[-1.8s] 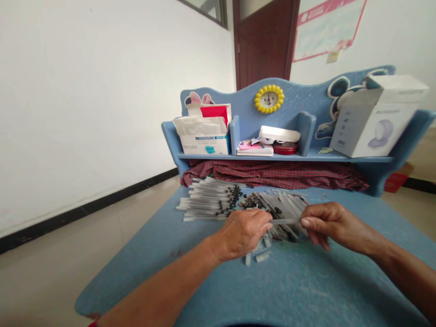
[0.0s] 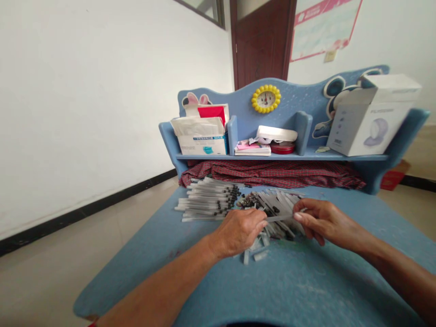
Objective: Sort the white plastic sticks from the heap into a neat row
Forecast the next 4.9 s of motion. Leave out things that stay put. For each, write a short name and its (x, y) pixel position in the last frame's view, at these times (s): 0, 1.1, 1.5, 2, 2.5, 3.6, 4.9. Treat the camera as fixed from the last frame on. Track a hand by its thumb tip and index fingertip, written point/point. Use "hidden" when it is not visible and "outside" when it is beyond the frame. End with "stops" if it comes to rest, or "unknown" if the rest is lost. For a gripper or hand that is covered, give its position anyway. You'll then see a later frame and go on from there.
translucent white plastic pen tube: (279, 218) (279, 219) (278, 217) (273, 213) (277, 215) (263, 205) (276, 219)
left hand: (266, 225)/(265, 225) (265, 224)/(265, 225) (264, 223)/(263, 224) (260, 220)/(259, 220) (262, 222)/(262, 222) (249, 210)/(248, 212) (263, 226)/(262, 225)
right hand: (292, 217)/(296, 222) (290, 221)/(298, 224) (293, 211)/(298, 219) (296, 210)/(299, 218) (291, 214)/(293, 221) (301, 204)/(301, 206) (294, 226)/(295, 231)

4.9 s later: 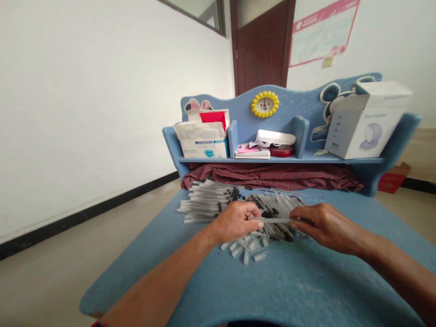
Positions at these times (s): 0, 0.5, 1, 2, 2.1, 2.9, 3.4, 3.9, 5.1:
translucent white plastic pen tube: (275, 220) (299, 258) hidden hidden hidden hidden hidden hidden hidden
left hand: (263, 227)/(261, 226) (280, 268)/(269, 275) (252, 217)/(249, 220) (204, 228)/(204, 226) (201, 233)/(202, 232) (202, 220)/(206, 221) (205, 217)/(204, 219) (267, 222)/(267, 220) (269, 224)/(264, 223)
right hand: (292, 226)/(293, 231) (316, 260)/(327, 263) unknown

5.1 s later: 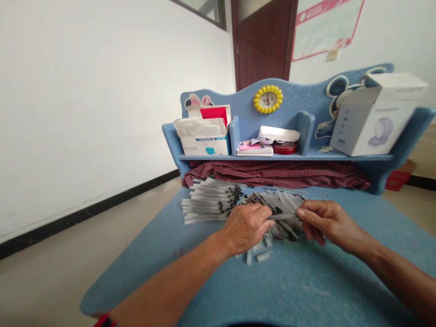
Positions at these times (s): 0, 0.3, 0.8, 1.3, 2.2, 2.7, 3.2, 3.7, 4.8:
translucent white plastic pen tube: (283, 216) (284, 217) (282, 216) (282, 217) (282, 219) (283, 221) (283, 217) (284, 220) (266, 206)
left hand: (273, 223)/(267, 222) (273, 224)/(268, 224) (273, 224)/(267, 223) (272, 224)/(268, 223) (272, 226)/(268, 225) (273, 227)/(267, 240) (272, 225)/(269, 234) (273, 228)/(271, 235) (258, 211)/(253, 218)
right hand: (295, 212)/(307, 230) (295, 219)/(298, 219) (293, 214)/(299, 226) (293, 212)/(300, 225) (293, 214)/(303, 230) (294, 222)/(298, 224) (295, 214)/(299, 211) (294, 215)/(298, 212) (304, 208)/(305, 211)

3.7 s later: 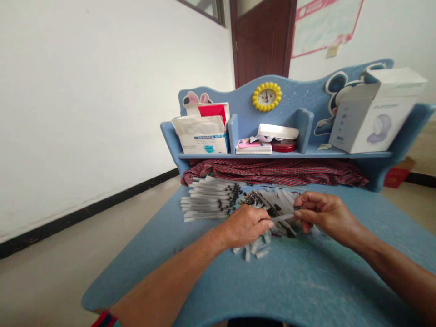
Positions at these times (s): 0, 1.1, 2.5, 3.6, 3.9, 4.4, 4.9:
translucent white plastic pen tube: (282, 217) (264, 203) (281, 214) (313, 200) hidden hidden hidden
left hand: (272, 225)/(269, 232) (256, 209)/(252, 215) (267, 217)/(262, 221) (233, 211)/(225, 220) (257, 211)/(250, 211) (234, 201)/(228, 203) (202, 208)/(208, 212)
right hand: (292, 213)/(296, 209) (302, 205)/(303, 209) (297, 216)/(303, 226) (328, 202)/(338, 212) (301, 204)/(303, 210) stops

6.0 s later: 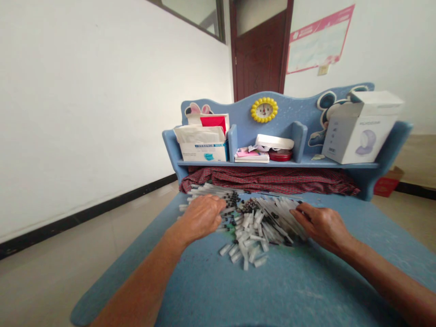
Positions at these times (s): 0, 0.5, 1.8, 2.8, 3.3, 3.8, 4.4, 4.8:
translucent white plastic pen tube: (227, 211) (270, 226) (274, 226) (273, 229) stops
left hand: (217, 216)/(219, 217) (256, 232)/(254, 235) (259, 230)/(257, 237) (258, 231)/(252, 242) (257, 231)/(252, 241) (257, 231)/(251, 243) (256, 230)/(247, 242) (257, 233)/(252, 242)
right hand: (293, 213)/(299, 218) (283, 234)/(286, 243) (289, 224)/(298, 241) (289, 230)/(298, 246) (286, 228)/(295, 244) (285, 228)/(294, 241) (284, 225)/(286, 231) (285, 227)/(293, 238)

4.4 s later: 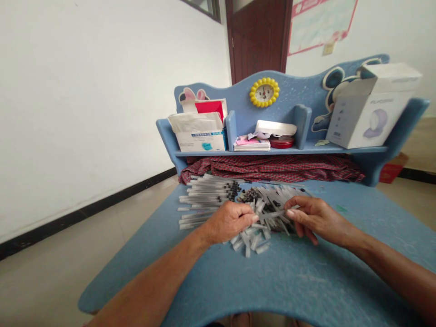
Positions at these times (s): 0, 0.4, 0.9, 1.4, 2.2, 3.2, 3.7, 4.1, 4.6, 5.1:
translucent white plastic pen tube: (272, 215) (273, 218) (274, 215) (272, 215) (270, 209) (264, 201) (269, 221) (268, 214) (325, 184) hidden
left hand: (257, 218)/(248, 231) (258, 221)/(253, 231) (258, 218)/(249, 231) (258, 217)/(250, 230) (256, 213)/(249, 226) (251, 207)/(248, 216) (265, 224)/(262, 231) (257, 215)/(248, 227) (226, 179)/(215, 194) (256, 203)/(258, 196)
right hand: (285, 213)/(287, 219) (286, 215)/(294, 225) (287, 213)/(297, 225) (284, 213)/(294, 222) (286, 205)/(287, 214) (303, 191)/(306, 192) (277, 225)/(278, 222) (285, 219)/(286, 218) (344, 196)/(351, 206) (297, 199)/(303, 204)

